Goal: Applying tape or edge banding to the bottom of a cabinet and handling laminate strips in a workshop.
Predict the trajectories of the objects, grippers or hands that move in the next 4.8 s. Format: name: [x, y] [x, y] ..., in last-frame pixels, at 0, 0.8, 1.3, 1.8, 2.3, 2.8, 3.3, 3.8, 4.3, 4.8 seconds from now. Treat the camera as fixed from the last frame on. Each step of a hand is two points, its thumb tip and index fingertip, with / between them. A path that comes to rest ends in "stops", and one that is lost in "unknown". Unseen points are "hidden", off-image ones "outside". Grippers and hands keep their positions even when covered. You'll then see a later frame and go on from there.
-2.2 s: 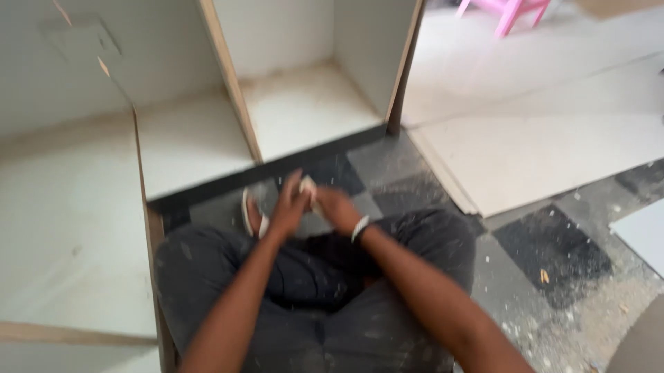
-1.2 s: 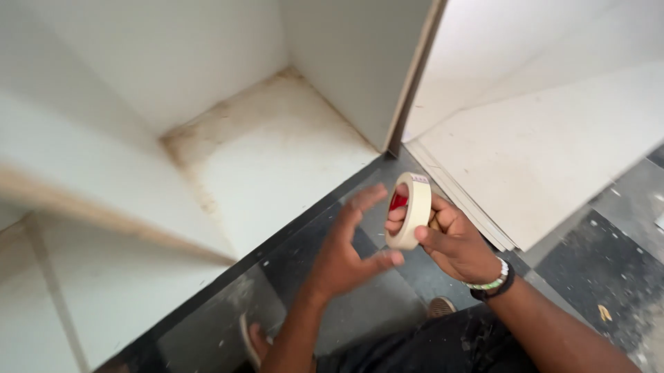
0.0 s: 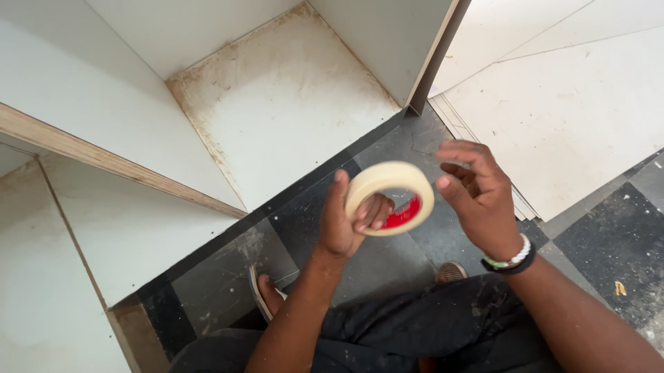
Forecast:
masking tape roll with red core: [389, 199] [394, 207] [393, 205] [393, 208] [419, 208] [389, 182] [380, 182] [376, 183] [392, 187] [419, 174]
left hand: [335, 172]/[357, 222] [383, 199]/[387, 169] [357, 175]/[385, 181] [375, 180]/[388, 164] [425, 227]/[421, 185] [418, 210]/[406, 186] [410, 212]/[400, 191] [408, 212]/[397, 191] [407, 209]/[393, 185] [409, 214]/[402, 187]
right hand: [435, 182]/[429, 164] [421, 218]/[402, 204] [408, 234]/[389, 196] [405, 244]/[388, 196] [433, 218]/[417, 194] [414, 204]/[424, 187] [408, 205]/[413, 191] [405, 205]/[410, 193] [411, 196]/[421, 173] [407, 209]/[434, 147]

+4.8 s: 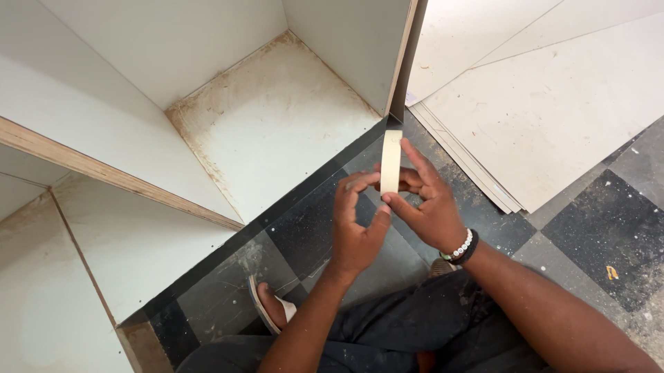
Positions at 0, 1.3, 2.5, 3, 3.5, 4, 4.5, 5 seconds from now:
masking tape roll with red core: [391, 166] [389, 171] [376, 193] [359, 189] [383, 171] [386, 178] [385, 190] [390, 162]
left hand: [386, 204]/[376, 179] [377, 194]/[371, 187] [360, 199]/[356, 198] [346, 191]/[344, 193] [375, 189]/[362, 172] [366, 185]/[362, 182] [377, 188]/[366, 181] [375, 148]/[373, 148]
right hand: [384, 199]/[403, 140] [378, 207]/[392, 151] [371, 221]/[372, 167] [361, 215]/[358, 165] [380, 211]/[376, 159] [375, 212]/[371, 161] [393, 206]/[373, 168] [389, 168]/[378, 156]

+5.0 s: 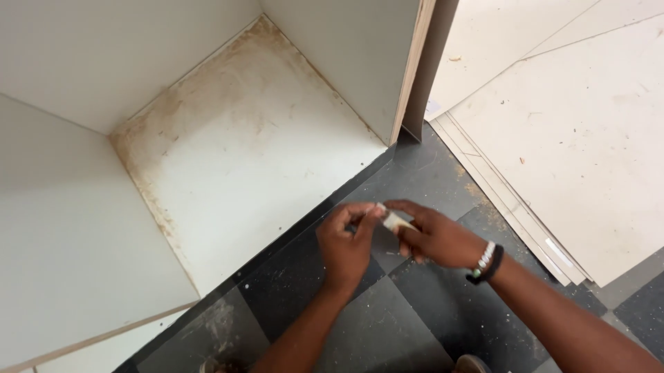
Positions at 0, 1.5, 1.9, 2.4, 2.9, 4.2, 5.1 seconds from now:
masking tape roll with red core: [399, 225] [384, 211] [388, 207] [378, 210] [361, 221] [351, 249] [360, 233]
left hand: [377, 210]/[375, 208] [391, 163]/[371, 147] [383, 174]/[363, 152] [375, 179]/[359, 147] [356, 197]/[350, 160] [339, 220]/[334, 221] [347, 200]/[330, 183]
right hand: [397, 233]/[384, 207] [387, 178]/[380, 185] [404, 180]/[394, 169] [391, 184]/[385, 170] [382, 197]/[374, 182] [350, 239]/[341, 211] [350, 202]/[339, 213]

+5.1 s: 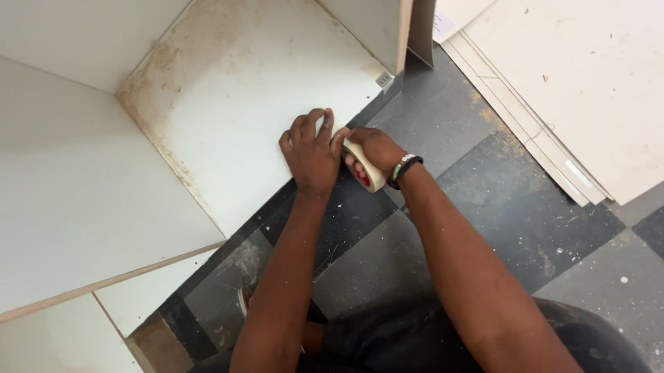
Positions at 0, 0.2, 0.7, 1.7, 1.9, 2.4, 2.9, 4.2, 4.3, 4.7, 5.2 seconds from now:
masking tape roll with red core: [362, 165] [358, 166] [361, 198] [311, 200] [308, 201] [304, 205] [332, 235] [293, 223] [292, 223] [296, 226] [287, 252]
left hand: [346, 132]/[328, 115] [356, 130]/[338, 114] [354, 133]/[329, 98] [271, 148]/[269, 152] [268, 151]/[259, 148] [295, 169]/[275, 149] [296, 187]/[263, 148] [278, 198]/[259, 184] [277, 198]/[259, 182] [279, 187]/[262, 168] [231, 246]/[220, 241]
right hand: [350, 134]/[340, 147] [359, 134]/[346, 145] [365, 165]/[352, 161] [297, 173]/[293, 184] [293, 170]/[290, 184] [302, 171]/[295, 183] [329, 209]/[318, 201] [281, 196]/[275, 204] [284, 195]/[274, 203] [295, 196]/[286, 201] [275, 239]/[268, 224]

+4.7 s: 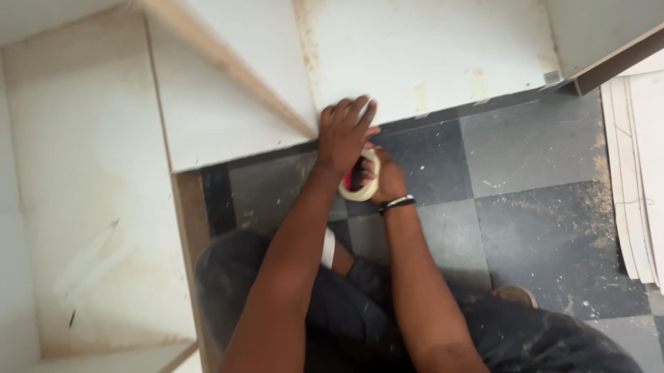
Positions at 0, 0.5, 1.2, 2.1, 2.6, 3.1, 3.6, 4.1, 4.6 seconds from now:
masking tape roll with red core: [359, 175] [336, 193] [343, 188] [290, 237] [269, 189] [278, 170] [270, 171] [352, 208] [289, 227]
left hand: [374, 131]/[373, 104] [294, 158]/[286, 148] [266, 141]/[261, 136] [287, 240]/[283, 212] [258, 156]/[253, 157] [264, 127]/[255, 112] [274, 139]/[262, 116] [263, 139]/[266, 108] [184, 176]/[168, 160]
right hand: [375, 148]/[364, 148] [335, 175]/[332, 159] [339, 181]/[348, 150] [281, 240]/[283, 190] [271, 181]/[275, 156] [277, 141]/[269, 147] [282, 141]/[276, 145] [369, 178]/[355, 174] [298, 200]/[286, 187]

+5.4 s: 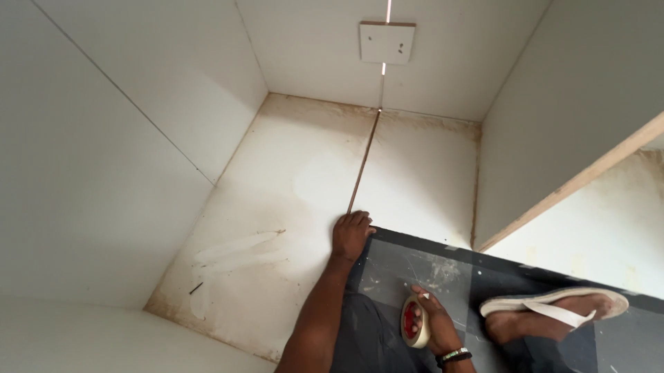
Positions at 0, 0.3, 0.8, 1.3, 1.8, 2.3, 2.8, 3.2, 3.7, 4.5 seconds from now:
masking tape roll with red core: [415, 322] [416, 321] [417, 330] [409, 318] [391, 272] [348, 263] [345, 263] [343, 260] [339, 259] [426, 311]
left hand: [374, 230]/[369, 220] [366, 222]/[366, 219] [375, 221]/[382, 242] [360, 217]/[371, 239] [397, 259]/[388, 246] [364, 219]/[361, 219] [355, 226]/[353, 220] [353, 231]/[355, 211] [357, 231]/[355, 211] [357, 236]/[356, 210]
right hand: [422, 295]/[412, 288] [422, 293]/[411, 286] [426, 301]/[414, 295] [418, 296]/[407, 288] [383, 274]/[397, 244] [354, 241]/[348, 243] [354, 235]/[346, 236] [353, 236]/[343, 238] [354, 238]/[350, 239] [451, 293]/[437, 286]

